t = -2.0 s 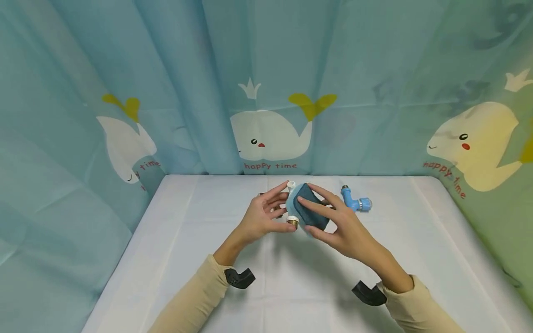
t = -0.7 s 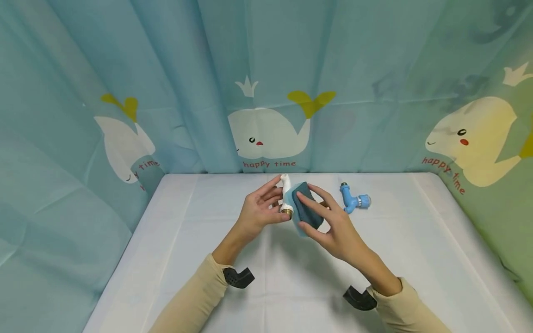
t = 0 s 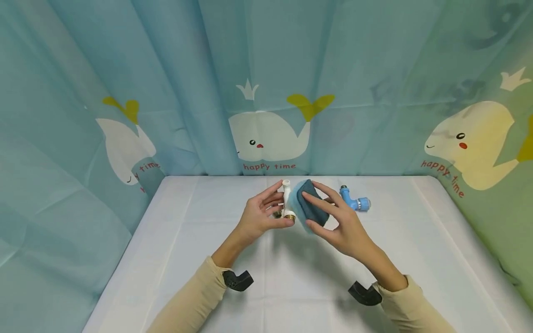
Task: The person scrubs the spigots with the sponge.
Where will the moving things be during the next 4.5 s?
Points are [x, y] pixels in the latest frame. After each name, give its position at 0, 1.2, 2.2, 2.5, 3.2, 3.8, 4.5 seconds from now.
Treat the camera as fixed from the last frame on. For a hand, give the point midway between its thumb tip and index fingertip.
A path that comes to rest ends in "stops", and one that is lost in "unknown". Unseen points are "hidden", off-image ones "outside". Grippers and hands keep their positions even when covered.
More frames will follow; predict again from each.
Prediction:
white spigot: [286, 201] [294, 214] [287, 207] [287, 206] [286, 196] [281, 209] [280, 206]
blue sponge: [311, 205] [311, 190] [307, 210] [308, 208] [309, 205] [326, 202] [332, 205]
left hand: [288, 200] [295, 213] [292, 209] [293, 206] [284, 196] [280, 198] [269, 198]
right hand: [304, 212] [306, 201] [301, 218] [304, 217] [306, 209] [323, 206] [330, 208]

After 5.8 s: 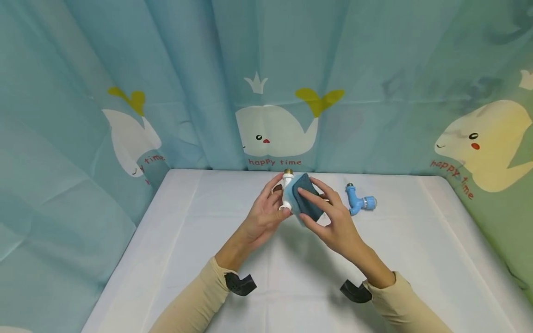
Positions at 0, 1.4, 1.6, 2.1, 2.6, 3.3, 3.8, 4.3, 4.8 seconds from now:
white spigot: [286, 189] [288, 200] [286, 197] [283, 197] [278, 188] [275, 189] [285, 200] [285, 200] [289, 216]
blue sponge: [305, 198] [312, 205] [308, 206] [309, 207] [300, 204] [300, 205] [305, 192] [310, 188] [305, 186]
left hand: [286, 189] [284, 195] [282, 192] [278, 191] [273, 185] [270, 186] [280, 196] [283, 203] [289, 218]
right hand: [301, 205] [306, 212] [304, 212] [301, 212] [295, 209] [294, 214] [297, 200] [307, 190] [302, 195]

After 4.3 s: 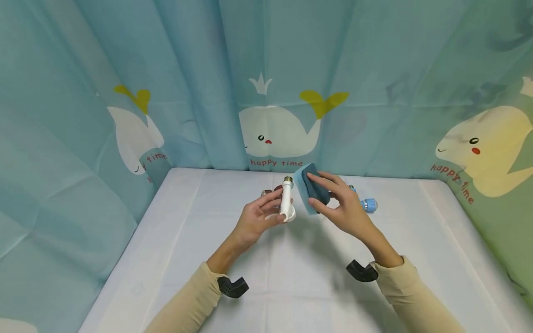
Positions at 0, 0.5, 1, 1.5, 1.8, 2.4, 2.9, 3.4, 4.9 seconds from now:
white spigot: [286, 200] [291, 216] [294, 220] [296, 226] [295, 228] [281, 193] [276, 193] [276, 185] [281, 194]
blue sponge: [311, 188] [307, 186] [317, 186] [318, 204] [319, 207] [299, 204] [304, 209] [296, 199] [306, 204]
left hand: [285, 203] [290, 218] [293, 228] [294, 234] [292, 233] [278, 195] [273, 193] [270, 184] [282, 196]
right hand: [309, 191] [304, 195] [311, 193] [318, 200] [317, 203] [297, 203] [297, 211] [291, 208] [299, 203]

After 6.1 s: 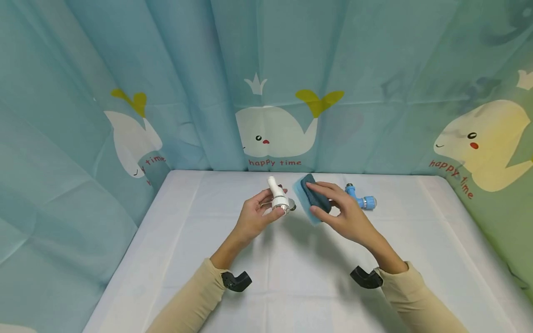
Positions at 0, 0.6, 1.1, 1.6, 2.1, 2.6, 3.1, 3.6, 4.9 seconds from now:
white spigot: [279, 197] [284, 212] [284, 214] [277, 211] [277, 211] [277, 218] [276, 208] stops
blue sponge: [312, 197] [300, 197] [306, 190] [319, 190] [320, 196] [297, 206] [303, 196] [298, 201] [296, 196]
left hand: [284, 200] [288, 204] [287, 210] [281, 200] [278, 204] [276, 202] [276, 200] stops
right hand: [309, 200] [297, 208] [300, 202] [314, 198] [315, 204] [295, 219] [296, 209] [296, 211] [294, 200]

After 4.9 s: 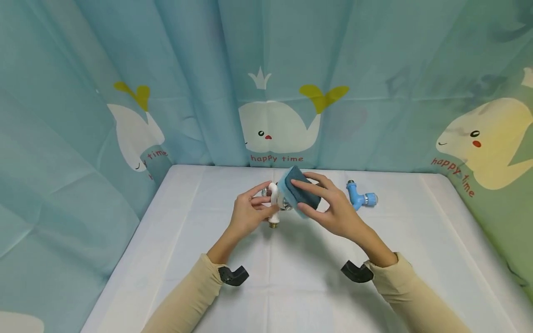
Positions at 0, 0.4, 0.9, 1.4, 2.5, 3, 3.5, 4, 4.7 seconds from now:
white spigot: [276, 201] [280, 200] [279, 203] [282, 210] [326, 190] [330, 192] stops
blue sponge: [299, 191] [299, 191] [303, 182] [298, 187] [384, 202] [386, 208] [384, 212] [382, 214] [322, 200]
brown spigot: [278, 184] [278, 184] [278, 184] [278, 184] [278, 184] [278, 184] [288, 200] [286, 189] [294, 193]
left hand: [275, 194] [273, 192] [275, 195] [279, 197] [314, 185] [314, 187] [286, 204] [286, 187] [286, 192]
right hand: [297, 195] [297, 197] [294, 195] [295, 197] [383, 199] [384, 205] [383, 209] [379, 212] [324, 200]

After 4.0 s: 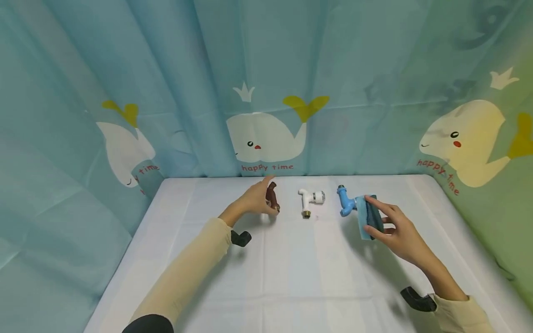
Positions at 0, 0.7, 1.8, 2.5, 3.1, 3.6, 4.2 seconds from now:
blue sponge: [369, 216] [309, 205] [291, 208] [289, 208] [288, 205] [284, 210] [297, 205]
brown spigot: [272, 197] [275, 201] [271, 209] [266, 200] [268, 210] [271, 227] [275, 213]
left hand: [276, 194] [274, 200] [275, 205] [266, 200] [271, 207] [273, 212] [275, 213]
right hand: [367, 215] [311, 206] [287, 217] [285, 216] [284, 214] [281, 222] [288, 207]

